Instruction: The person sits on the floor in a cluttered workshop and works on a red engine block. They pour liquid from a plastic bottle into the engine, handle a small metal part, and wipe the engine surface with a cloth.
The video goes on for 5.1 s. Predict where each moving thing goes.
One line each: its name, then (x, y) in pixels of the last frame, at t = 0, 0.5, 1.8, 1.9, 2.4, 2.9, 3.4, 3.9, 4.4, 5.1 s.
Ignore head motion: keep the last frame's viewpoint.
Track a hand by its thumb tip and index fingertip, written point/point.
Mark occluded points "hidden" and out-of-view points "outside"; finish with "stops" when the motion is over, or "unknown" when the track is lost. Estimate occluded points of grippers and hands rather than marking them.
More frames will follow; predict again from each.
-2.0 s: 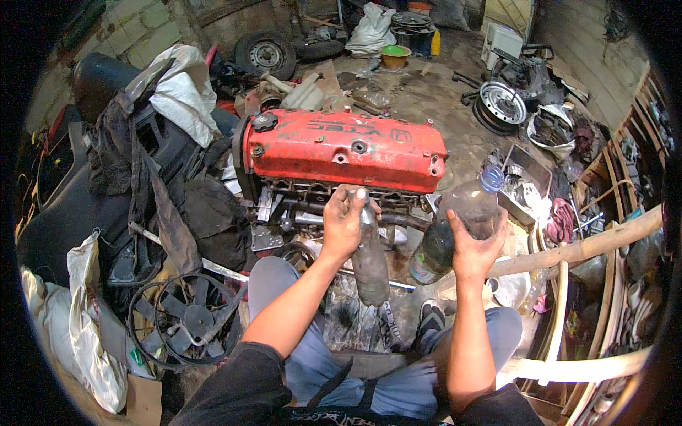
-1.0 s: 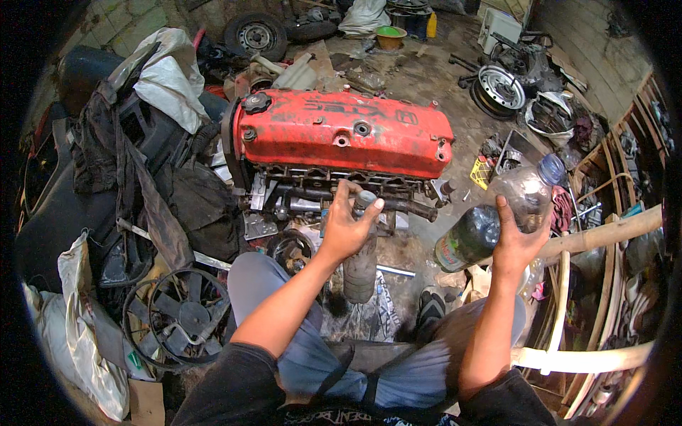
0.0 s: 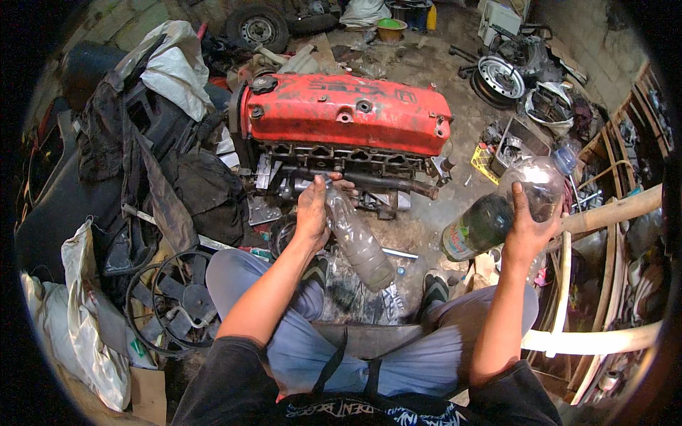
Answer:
small clear plastic bottle: (358, 241) (358, 203) (335, 204) (336, 204) (339, 205) (336, 206) (338, 207) stops
large plastic bottle with green label: (508, 209) (462, 209) (450, 182) (450, 182) (458, 175) (460, 172) (460, 173) (460, 174) (461, 172) (461, 167)
left hand: (320, 174)/(339, 177) (385, 187)/(369, 160) (374, 191)/(362, 166) (374, 190)/(363, 165) (375, 189)/(363, 171) (372, 185)/(361, 168) (375, 186)/(362, 171) (375, 185)/(363, 171) (376, 184)/(363, 166) (373, 184)/(361, 161)
right hand: (513, 184)/(543, 179) (450, 199)/(489, 171) (448, 212)/(403, 143) (451, 210)/(404, 143) (462, 200)/(412, 142) (463, 199)/(405, 135) (465, 204)/(405, 139) (466, 202)/(405, 141) (466, 199)/(412, 140) (466, 197)/(406, 136)

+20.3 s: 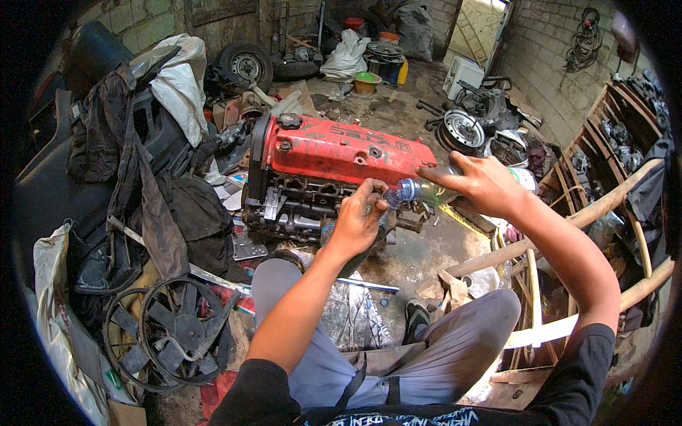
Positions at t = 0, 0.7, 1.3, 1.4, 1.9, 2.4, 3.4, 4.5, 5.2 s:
small clear plastic bottle: (371, 234) (371, 235) (372, 234) (372, 232) (391, 222) (403, 228) (382, 243) (368, 229) (359, 236)
large plastic bottle with green label: (460, 189) (461, 188) (459, 189) (459, 192) (465, 221) (439, 259) (439, 263) (437, 256) (437, 256)
light blue bottle cap: (385, 301) (385, 301) (385, 301) (385, 301) (385, 301) (385, 301) (385, 301) hidden (369, 306)
left hand: (390, 198)/(383, 189) (388, 199)/(382, 190) (389, 195)/(382, 188) (388, 192)/(381, 186) (392, 191)/(392, 185) (407, 200)/(401, 196) (386, 224)/(378, 217) (364, 214)/(359, 210) (355, 214)/(350, 212)
right hand: (456, 202)/(421, 171) (456, 201)/(421, 171) (457, 201)/(421, 171) (454, 205)/(422, 170) (464, 205)/(487, 184) (439, 255)/(461, 243) (441, 264)/(453, 251) (380, 315)/(381, 303) (370, 310)/(369, 301)

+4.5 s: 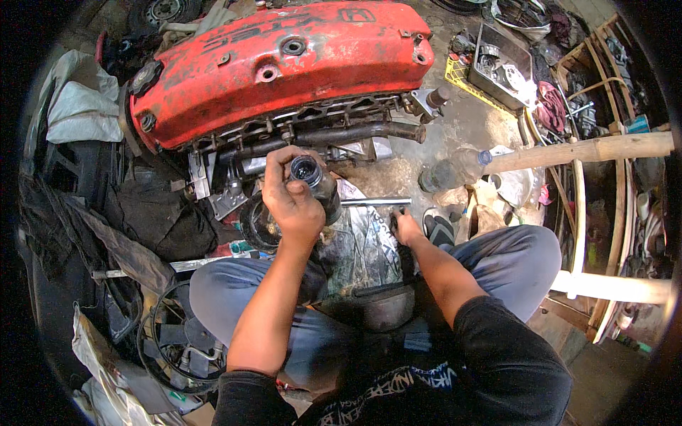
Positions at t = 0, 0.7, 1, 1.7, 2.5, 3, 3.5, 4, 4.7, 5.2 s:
small clear plastic bottle: (320, 192) (307, 211) (327, 197) (411, 187) (408, 186) (420, 186) (417, 182) (393, 184) (381, 181) (371, 181)
large plastic bottle with green label: (453, 171) (453, 171) (453, 171) (453, 171) (459, 173) (463, 172) (459, 169) (465, 170) (468, 149) (460, 142)
light blue bottle cap: hidden (380, 224) (385, 217) (500, 148) (484, 154) (485, 154) (489, 149) (499, 148) (491, 130) (486, 123)
left hand: (296, 183)/(304, 151) (277, 192)/(288, 163) (308, 177)/(310, 150) (411, 161)/(403, 139) (405, 158)/(396, 140) (401, 176)/(412, 146) (407, 169)/(409, 144) (375, 168)/(381, 141) (364, 174)/(364, 143) (351, 171)/(353, 142)
right hand: (396, 228)/(394, 212) (383, 225)/(379, 214) (390, 218)/(385, 210) (496, 149)/(506, 146) (478, 158)/(482, 143) (477, 154)/(481, 141) (482, 145)/(490, 144) (488, 137)/(495, 141) (481, 128)/(497, 130) (479, 121)/(485, 111)

